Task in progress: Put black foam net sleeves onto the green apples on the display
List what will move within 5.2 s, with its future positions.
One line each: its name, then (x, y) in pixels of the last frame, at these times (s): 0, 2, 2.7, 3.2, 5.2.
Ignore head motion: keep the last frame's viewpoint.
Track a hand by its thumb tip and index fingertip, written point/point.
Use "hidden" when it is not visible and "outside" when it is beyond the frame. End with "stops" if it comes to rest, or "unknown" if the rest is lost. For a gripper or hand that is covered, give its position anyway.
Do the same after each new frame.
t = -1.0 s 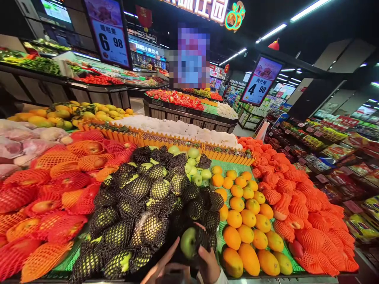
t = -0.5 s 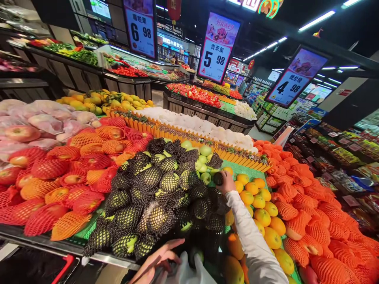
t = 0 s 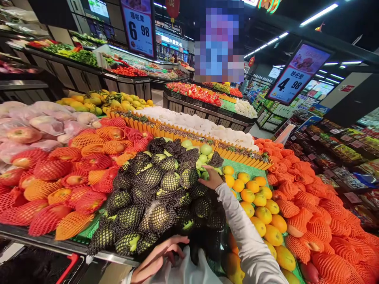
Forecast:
green apple: hidden (203, 160) (185, 206) stops
right hand: (200, 181)/(201, 167) (203, 167)/(207, 158) (180, 221)/(182, 194) (190, 217)/(198, 198) (231, 257)/(232, 247)

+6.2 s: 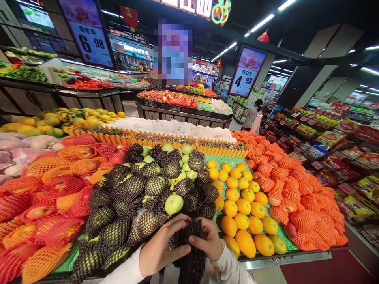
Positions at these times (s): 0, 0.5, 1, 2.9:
green apple: (174, 204) (174, 204) (174, 204) (198, 255)
black foam net sleeve: (192, 245) (148, 257) (132, 268) (201, 249)
left hand: (189, 246)/(188, 232) (150, 240)/(151, 244) (130, 241)/(148, 238) (191, 238)/(195, 240)
right hand: (189, 239)/(193, 236) (172, 234)/(171, 247) (143, 263)/(144, 258) unknown

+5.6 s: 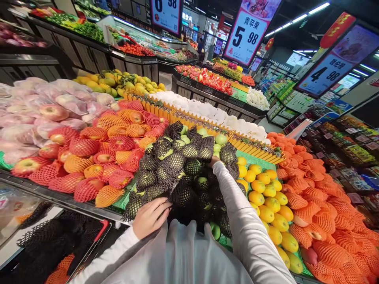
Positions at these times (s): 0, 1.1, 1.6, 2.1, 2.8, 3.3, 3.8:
green apple: (216, 156) (215, 170) (194, 188) stops
black foam net sleeve: hidden hidden hidden (200, 219) (204, 232) (214, 247) (203, 229)
left hand: (167, 206)/(171, 205) (163, 195)/(165, 193) (153, 186)/(155, 181) (188, 222)/(190, 224) (186, 238)/(188, 241) (194, 243)/(200, 233) (200, 223)/(195, 222)
right hand: (206, 156)/(210, 156) (209, 173)/(221, 172) (188, 196)/(199, 178) (207, 221)/(208, 206) (217, 235)/(214, 217) (226, 247)/(216, 230) (215, 220)/(213, 222)

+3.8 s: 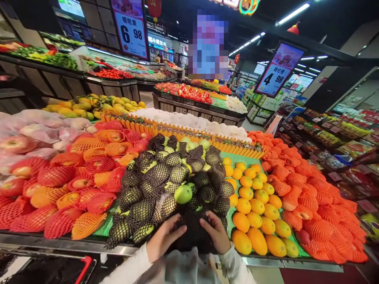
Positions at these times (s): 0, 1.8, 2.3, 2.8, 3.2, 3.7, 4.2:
green apple: (183, 194) (211, 249) (217, 257) (225, 270) (215, 263) (188, 242) (157, 240)
black foam net sleeve: (191, 230) (204, 243) (217, 249) (220, 252) (214, 251) (189, 248) (149, 236)
left hand: (187, 225)/(183, 227) (192, 233)/(190, 233) unknown
right hand: (201, 219)/(202, 221) (216, 230)/(204, 227) (230, 241)/(216, 231) (230, 241)/(229, 251) (218, 247)/(216, 248) outside/(195, 228) (134, 264)/(171, 215)

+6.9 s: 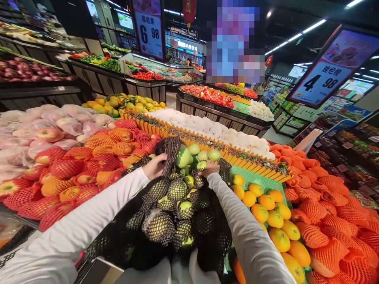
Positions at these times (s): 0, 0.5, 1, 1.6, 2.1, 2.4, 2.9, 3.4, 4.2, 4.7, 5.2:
green apple: (202, 166) hidden hidden (172, 210) stops
black foam net sleeve: (170, 154) (179, 219) (165, 233) (147, 241) (173, 247) (172, 276) (138, 275) outside outside (158, 279) (157, 257)
left hand: (171, 158)/(176, 158) (177, 217)/(168, 202) (158, 231)/(154, 219) (147, 253)/(148, 231) (124, 229)/(128, 217) (134, 190)/(134, 177) (117, 256)/(135, 240) outside/(149, 276) outside (138, 253)/(145, 263) unknown
right hand: (200, 175)/(207, 163) (178, 236)/(181, 213) (189, 235)/(189, 232) (155, 260)/(158, 247) (171, 264)/(175, 255) outside outside outside outside (181, 274)/(167, 275) (192, 251)/(167, 247)

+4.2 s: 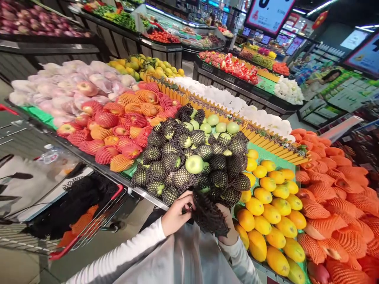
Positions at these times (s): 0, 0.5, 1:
black foam net sleeve: (208, 215) (188, 200) (187, 188)
left hand: (190, 213)/(194, 212) (173, 182)/(178, 190) unknown
right hand: (212, 217)/(211, 219) (204, 202)/(196, 198) (215, 189)/(194, 184)

